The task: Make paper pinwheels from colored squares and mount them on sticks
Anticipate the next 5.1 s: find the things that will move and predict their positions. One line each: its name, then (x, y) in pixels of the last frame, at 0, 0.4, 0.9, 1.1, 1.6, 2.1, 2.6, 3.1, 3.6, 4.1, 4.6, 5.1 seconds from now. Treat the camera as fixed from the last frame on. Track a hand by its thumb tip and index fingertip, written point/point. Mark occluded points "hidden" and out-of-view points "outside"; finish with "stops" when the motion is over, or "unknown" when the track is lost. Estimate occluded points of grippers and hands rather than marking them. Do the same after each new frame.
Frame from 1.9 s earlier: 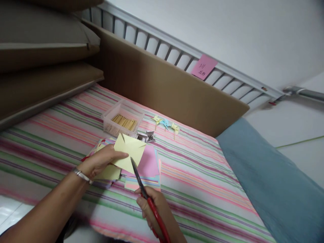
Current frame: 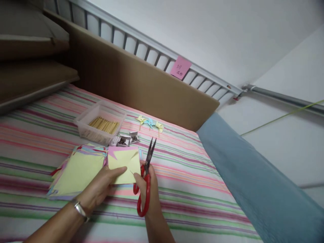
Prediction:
yellow paper square with diagonal slits (pinwheel): (125, 166) (103, 157) (101, 158) (102, 159) (102, 159) (100, 158) (100, 157) (113, 168) (131, 166) (115, 158) (117, 158) (118, 162)
red-handled scissors: (146, 175) (132, 198) (129, 201) (129, 201) (128, 201) (129, 201) (153, 174) (146, 177) (150, 178) stops
left hand: (130, 166)/(132, 161) (107, 158)/(109, 155) (104, 159)/(108, 154) (104, 160)/(108, 156) (103, 160)/(106, 159) (102, 160)/(105, 156) (101, 159)/(105, 153) (114, 171)/(117, 166) (127, 169)/(130, 168) (116, 161)/(116, 160) (118, 160)/(119, 159) (120, 164)/(121, 162)
right hand: (137, 172)/(140, 163) (118, 202)/(118, 190) (114, 207)/(114, 201) (113, 207)/(114, 201) (113, 207)/(113, 201) (117, 211)/(117, 203) (151, 177)/(152, 167) (139, 174)/(137, 171) (136, 162)/(136, 160) (126, 177)/(120, 169) (116, 178)/(111, 178) (120, 172)/(117, 175)

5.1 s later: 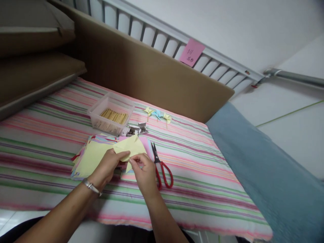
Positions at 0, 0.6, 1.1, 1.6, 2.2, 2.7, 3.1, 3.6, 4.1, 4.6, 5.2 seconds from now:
yellow paper square with diagonal slits (pinwheel): (130, 151) (133, 154) (132, 155) (131, 159) (134, 165) (130, 178) (100, 241) hidden hidden hidden hidden
left hand: (132, 152)/(132, 151) (135, 155)/(135, 154) (135, 157)/(135, 157) (133, 159)/(133, 158) (136, 163)/(136, 163) (130, 181)/(132, 175) outside/(105, 230) unknown
right hand: (132, 159)/(130, 162) (136, 156)/(135, 158) (136, 156)/(135, 159) (140, 156)/(144, 149) (137, 164)/(142, 146) (133, 179)/(144, 154) (117, 242)/(137, 181) unknown

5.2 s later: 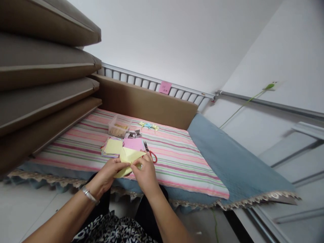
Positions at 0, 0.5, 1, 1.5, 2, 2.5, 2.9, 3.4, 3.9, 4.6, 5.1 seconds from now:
yellow paper square with diagonal slits (pinwheel): (130, 161) (130, 162) (127, 161) (128, 159) (127, 157) (129, 159) (129, 160) (134, 172) (136, 164) (127, 161) (126, 162)
left hand: (132, 164)/(132, 164) (132, 165)/(133, 163) (129, 163)/(130, 160) (130, 161)/(130, 157) (129, 159)/(128, 155) (131, 161)/(132, 157) (131, 162)/(133, 158) (133, 173)/(136, 169) (129, 160)/(130, 155) (127, 162)/(126, 162) (126, 162)/(126, 162)
right hand: (132, 165)/(132, 166) (133, 164)/(133, 166) (136, 162)/(134, 161) (140, 162)/(140, 155) (140, 162)/(141, 155) (133, 165)/(134, 164) (137, 162)/(140, 157) (135, 171)/(134, 151) (137, 162)/(140, 149) (135, 163)/(141, 149) (137, 174)/(130, 173)

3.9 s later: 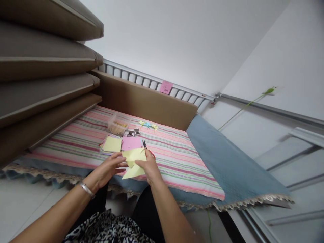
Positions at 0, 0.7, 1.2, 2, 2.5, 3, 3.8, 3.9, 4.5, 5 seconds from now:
yellow paper square with diagonal slits (pinwheel): (134, 163) (125, 159) (125, 160) (128, 165) (128, 165) (129, 167) (131, 173) (131, 172) (131, 162) (127, 161)
left hand: (128, 158)/(129, 153) (126, 160)/(125, 160) (125, 160)/(124, 160) (130, 166)/(131, 165) (130, 166)/(131, 165) (129, 168)/(130, 168) (129, 173)/(130, 173) (130, 173)/(131, 173) (130, 163)/(131, 161) (128, 160)/(127, 160)
right hand: (135, 161)/(139, 147) (133, 161)/(140, 148) (135, 173)/(128, 171) (131, 168)/(129, 169) (131, 167)/(131, 168) (134, 166)/(135, 157) (132, 170)/(133, 151) (132, 172)/(131, 152) (132, 160)/(138, 147) (134, 161)/(139, 150)

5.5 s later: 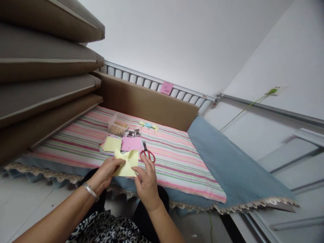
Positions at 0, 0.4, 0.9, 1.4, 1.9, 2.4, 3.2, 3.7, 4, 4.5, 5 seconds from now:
yellow paper square with diagonal slits (pinwheel): (127, 163) (129, 163) (129, 165) (129, 166) (132, 171) (136, 171) (129, 163) (121, 162) (124, 163) (128, 167) (128, 169)
left hand: (127, 162)/(127, 163) (130, 165)/(129, 164) (132, 167)/(131, 165) (133, 168)/(133, 166) (133, 172)/(134, 171) (135, 171)/(135, 167) (131, 163)/(131, 162) (123, 160)/(122, 161) (127, 162)/(127, 162) (131, 169)/(132, 167) (133, 170)/(134, 168)
right hand: (140, 174)/(132, 169) (135, 172)/(132, 172) (134, 168)/(132, 169) (134, 169)/(133, 170) (139, 171)/(138, 154) (137, 173)/(135, 157) (131, 162)/(134, 151) (132, 170)/(135, 157) (138, 176)/(132, 165) (134, 172)/(133, 172) (135, 171)/(133, 173)

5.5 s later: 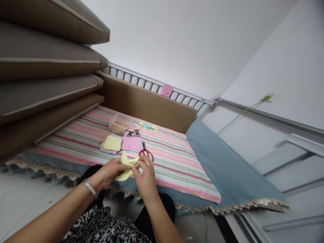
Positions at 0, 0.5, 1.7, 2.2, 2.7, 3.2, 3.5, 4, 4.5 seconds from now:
yellow paper square with diagonal slits (pinwheel): (129, 166) (127, 162) (117, 126) (124, 128) (125, 130) (127, 133) stops
small metal pin: hidden hidden (130, 146) (129, 147) (132, 144) (137, 139) (138, 139) (138, 140) (135, 139)
left hand: (133, 168)/(136, 166) (129, 163)/(130, 162) (117, 128)/(117, 128) (125, 130)/(124, 130) (126, 131)/(125, 131) (128, 134)/(127, 134) stops
right hand: (135, 168)/(133, 169) (139, 164)/(139, 162) (132, 147)/(130, 146) (131, 148)/(129, 148) (133, 143)/(133, 144) (137, 139)/(137, 140) stops

